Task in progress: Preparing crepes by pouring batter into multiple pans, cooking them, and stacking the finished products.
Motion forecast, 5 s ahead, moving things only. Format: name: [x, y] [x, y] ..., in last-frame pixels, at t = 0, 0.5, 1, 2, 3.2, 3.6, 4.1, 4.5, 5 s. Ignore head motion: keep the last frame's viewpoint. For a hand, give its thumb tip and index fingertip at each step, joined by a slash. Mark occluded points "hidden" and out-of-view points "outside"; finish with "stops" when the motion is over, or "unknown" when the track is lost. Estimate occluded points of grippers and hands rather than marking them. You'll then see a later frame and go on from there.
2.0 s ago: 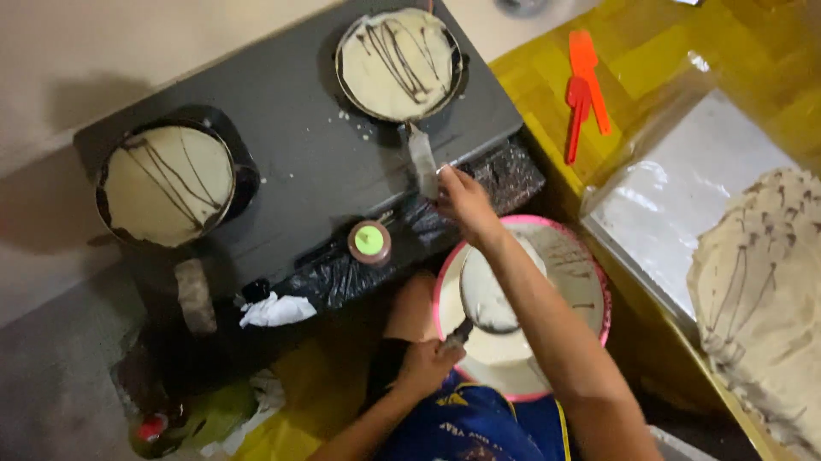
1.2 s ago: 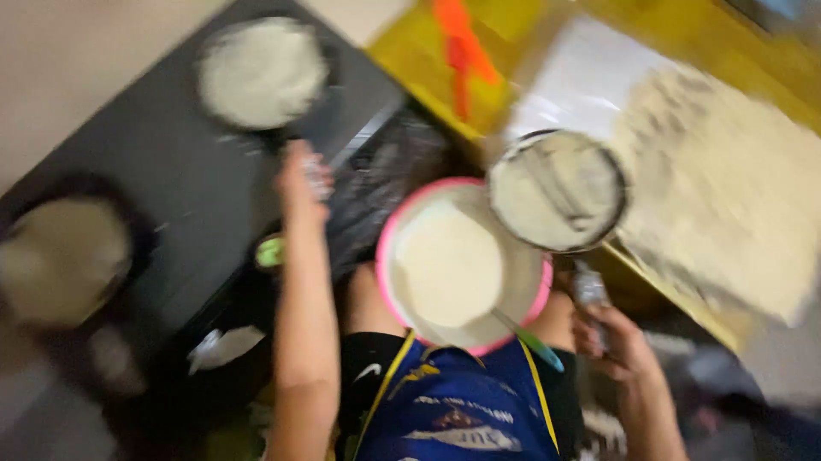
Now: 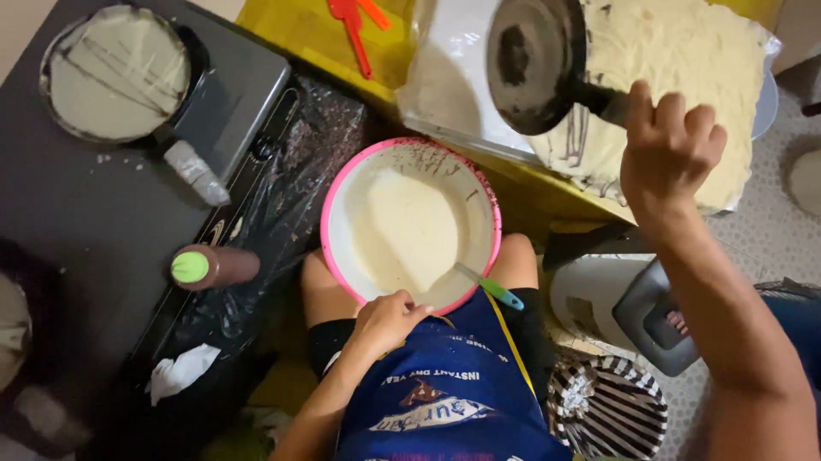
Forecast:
black crepe pan with foil-wrapped handle: [536, 59] [202, 149] outside [410, 250] [315, 231] [348, 225] [369, 228] [346, 207] [363, 187]
chocolate squeeze bottle with green cap: [214, 266] [214, 266] [217, 244] [485, 254] [215, 252] stops
ladle with green handle: [485, 283] [485, 283] [485, 283] [485, 283] [483, 272] [489, 236] [468, 233] [453, 197] [449, 203]
left hand: [430, 306]/[411, 310] [349, 294]/[329, 266] [162, 391]/[182, 409] [406, 326]/[397, 342] [331, 336]/[323, 355] [337, 307]/[321, 327] [350, 288]/[347, 302] [338, 269]/[343, 293] [393, 280]/[396, 294]
right hand: [680, 115]/[651, 91] [347, 262]/[320, 296] [192, 279]/[214, 229] [467, 283]/[506, 242] [498, 278]/[501, 282] [524, 260]/[523, 255] [519, 278]/[508, 251] [500, 252]/[488, 225] [504, 266]/[492, 240]

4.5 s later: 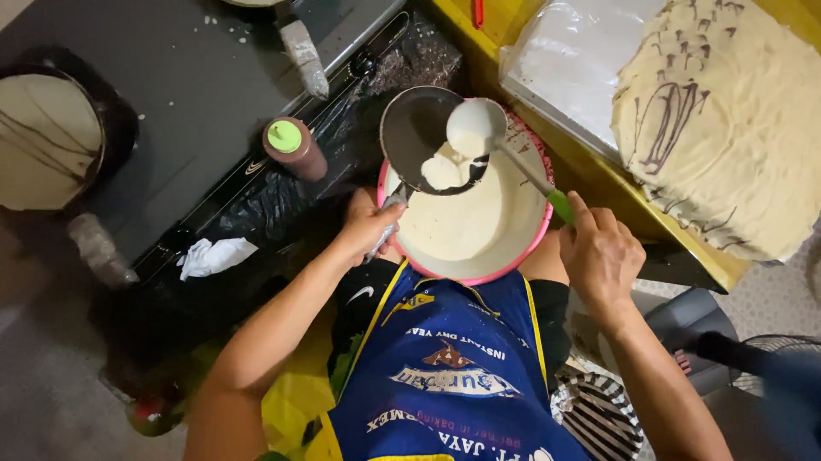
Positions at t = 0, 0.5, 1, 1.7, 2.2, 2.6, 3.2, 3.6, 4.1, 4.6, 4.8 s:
black crepe pan with foil-wrapped handle: [435, 141] [452, 130] [490, 182] [505, 175] [478, 169] [447, 183] [377, 125] [37, 116] [50, 142] stops
black crepe pan with foil-wrapped handle: [44, 141] [44, 141] [44, 141] [44, 141] [44, 141] [44, 141] [28, 132] outside [511, 121] [695, 141] [727, 121]
ladle with green handle: [526, 170] [526, 170] [533, 183] [539, 172] [512, 250] [501, 257] hidden hidden hidden [524, 267] [524, 267]
left hand: [402, 202]/[396, 229] [443, 233]/[441, 247] [454, 214]/[438, 239] [442, 243]/[432, 259] [395, 246]/[385, 248] [398, 250]/[389, 252] [300, 219]/[311, 229] [152, 212]/[177, 224] [93, 230]/[114, 238] [101, 239]/[77, 258] [166, 237]/[134, 245]
right hand: [572, 227]/[573, 196] [583, 236]/[583, 206] [567, 237]/[574, 210] [565, 230]/[578, 205] [538, 278]/[534, 268] [513, 270]/[522, 250] [41, 236]/[51, 247] [166, 151]/[148, 153] [553, 250]/[517, 230] [672, 248]/[706, 225] [695, 236]/[731, 217]

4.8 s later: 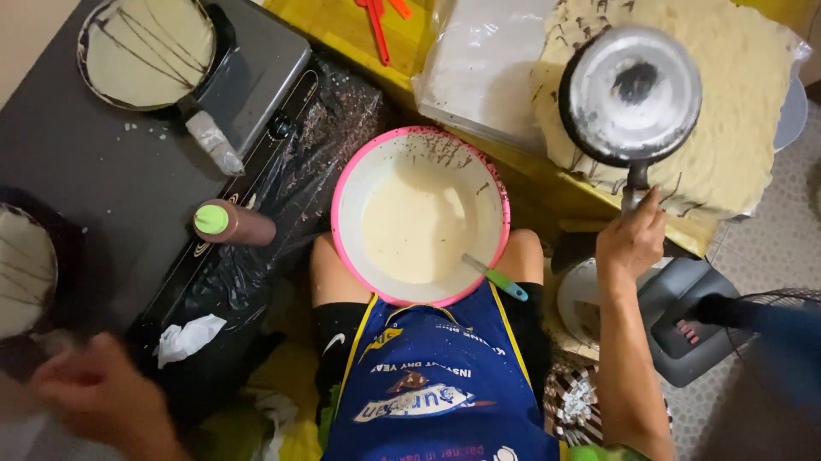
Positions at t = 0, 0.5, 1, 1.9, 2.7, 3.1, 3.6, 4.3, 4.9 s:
black crepe pan with foil-wrapped handle: [632, 96] [172, 165] [70, 292] [443, 218] [38, 279] [332, 205] [396, 208] [386, 184] [385, 174]
chocolate squeeze bottle with green cap: [233, 224] [231, 218] [229, 212] [465, 264] [231, 244] stops
ladle with green handle: [491, 275] [491, 275] [491, 275] [491, 275] [491, 275] [491, 260] [491, 240] [437, 218] [413, 194]
left hand: [101, 343]/[69, 359] [328, 304]/[309, 284] [191, 384]/[185, 381] [406, 305]/[396, 312] [202, 364]/[193, 367] [327, 332]/[307, 335] [358, 296]/[337, 297] [354, 260]/[348, 273] [386, 276]/[387, 285]
right hand: [634, 213]/[659, 189] [303, 253]/[281, 274] [212, 244]/[232, 193] [457, 292]/[481, 251] [235, 273]/[226, 223] [465, 265]/[470, 251] [533, 253]/[531, 252] [500, 255]/[489, 229] [489, 240]/[474, 213]

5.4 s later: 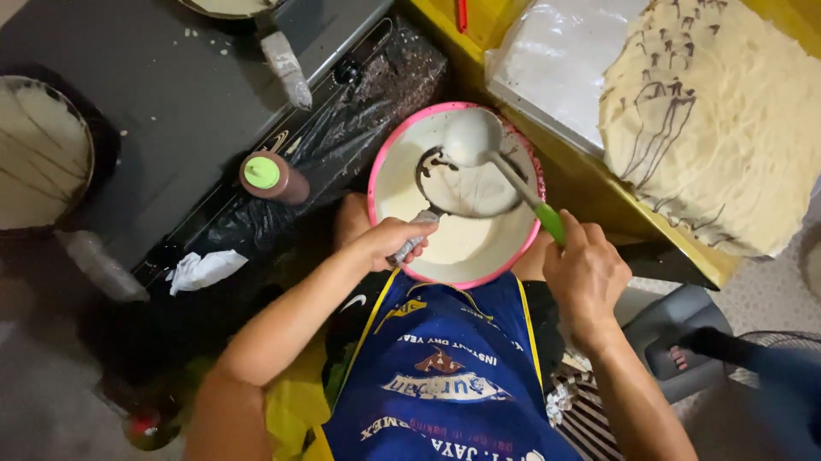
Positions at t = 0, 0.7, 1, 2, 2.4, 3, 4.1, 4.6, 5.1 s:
black crepe pan with foil-wrapped handle: [233, 5] [233, 5] [233, 5] [233, 5] outside outside outside outside [145, 137]
black crepe pan with foil-wrapped handle: [470, 182] [508, 184] [526, 180] [443, 175] [429, 162] outside outside stops
ladle with green handle: [516, 182] [559, 170] [528, 190] [491, 265] [495, 267] stops
left hand: [436, 223]/[424, 242] [457, 276]/[445, 276] [467, 281]/[455, 281] [373, 243]/[370, 246] [404, 241]/[397, 259] [286, 42]/[302, 63] [387, 227]/[400, 250] [431, 251]/[422, 254] [293, 257]/[299, 260]
right hand: [559, 244]/[565, 212] [599, 239]/[604, 208] [583, 258]/[582, 228] [508, 288]/[516, 280] [289, 58]/[298, 65] [505, 46]/[500, 68] [758, 65]/[783, 22] [701, 18]/[701, 5] [322, 201]/[349, 223]

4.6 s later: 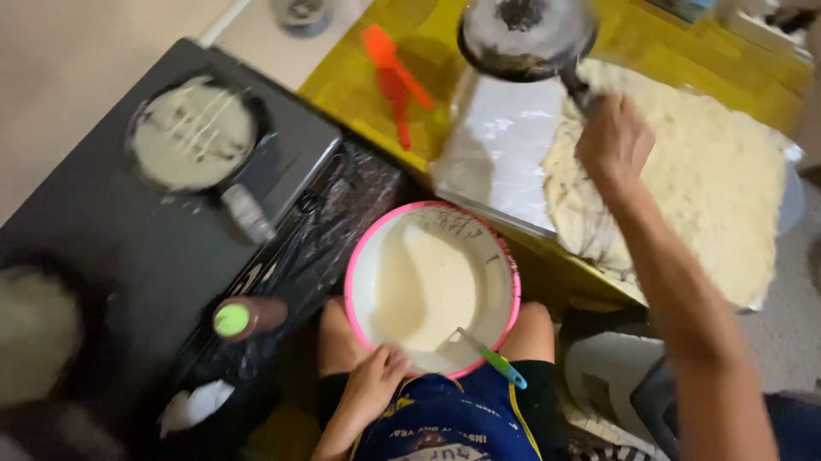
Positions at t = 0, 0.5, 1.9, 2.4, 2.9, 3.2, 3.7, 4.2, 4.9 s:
black crepe pan with foil-wrapped handle: [527, 32] [134, 316] [426, 304] [90, 357] [364, 288] [400, 290] [408, 279] [381, 261] [437, 251]
chocolate squeeze bottle with green cap: [249, 318] [249, 318] [492, 343] [263, 291] [259, 286] stops
ladle with green handle: [489, 356] [489, 356] [489, 356] [489, 356] [481, 344] [484, 315] [500, 318] [478, 276] [473, 299]
left hand: [407, 361]/[400, 362] [269, 398]/[277, 396] [415, 387]/[405, 396] [199, 430]/[211, 450] [362, 399]/[354, 409] [377, 360]/[364, 366] [381, 336]/[371, 343] [365, 320]/[365, 338] [422, 328]/[421, 344]
right hand: [604, 122]/[602, 111] [296, 331]/[327, 343] [477, 370]/[506, 316] [265, 320]/[264, 271] [510, 357]/[512, 356] [528, 329]/[533, 321] [562, 362]/[568, 339] [537, 336]/[540, 310] [539, 365]/[547, 338]

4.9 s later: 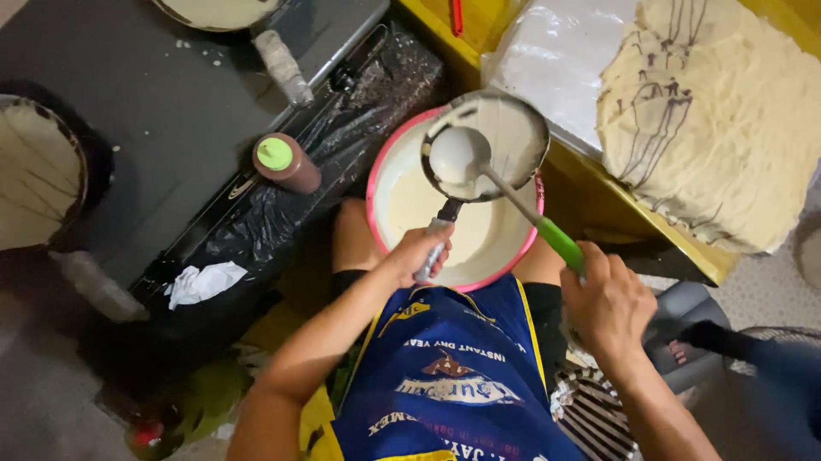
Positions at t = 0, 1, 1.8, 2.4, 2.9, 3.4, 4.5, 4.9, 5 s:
black crepe pan with foil-wrapped handle: [488, 145] [443, 179] [444, 177] [296, 70] [22, 169] [5, 181] stops
black crepe pan with foil-wrapped handle: [31, 173] [31, 173] [31, 173] outside [302, 49] outside outside [155, 193] [158, 196]
ladle with green handle: [516, 201] [536, 232] hidden hidden [518, 268] stops
left hand: [452, 229]/[446, 246] [398, 250]/[382, 249] [394, 249]/[390, 253] [244, 226]/[252, 231] [95, 252]/[133, 253] [255, 276]/[214, 286] [441, 237]/[412, 189] [256, 312]/[247, 317] [256, 320]/[244, 321]
right hand: [572, 272]/[588, 245] [573, 277]/[582, 270] [433, 263]/[448, 238] outside [413, 210]/[374, 186] [689, 139]/[699, 121] [512, 152]/[509, 148] [294, 211]/[318, 144] [267, 200]/[289, 132]

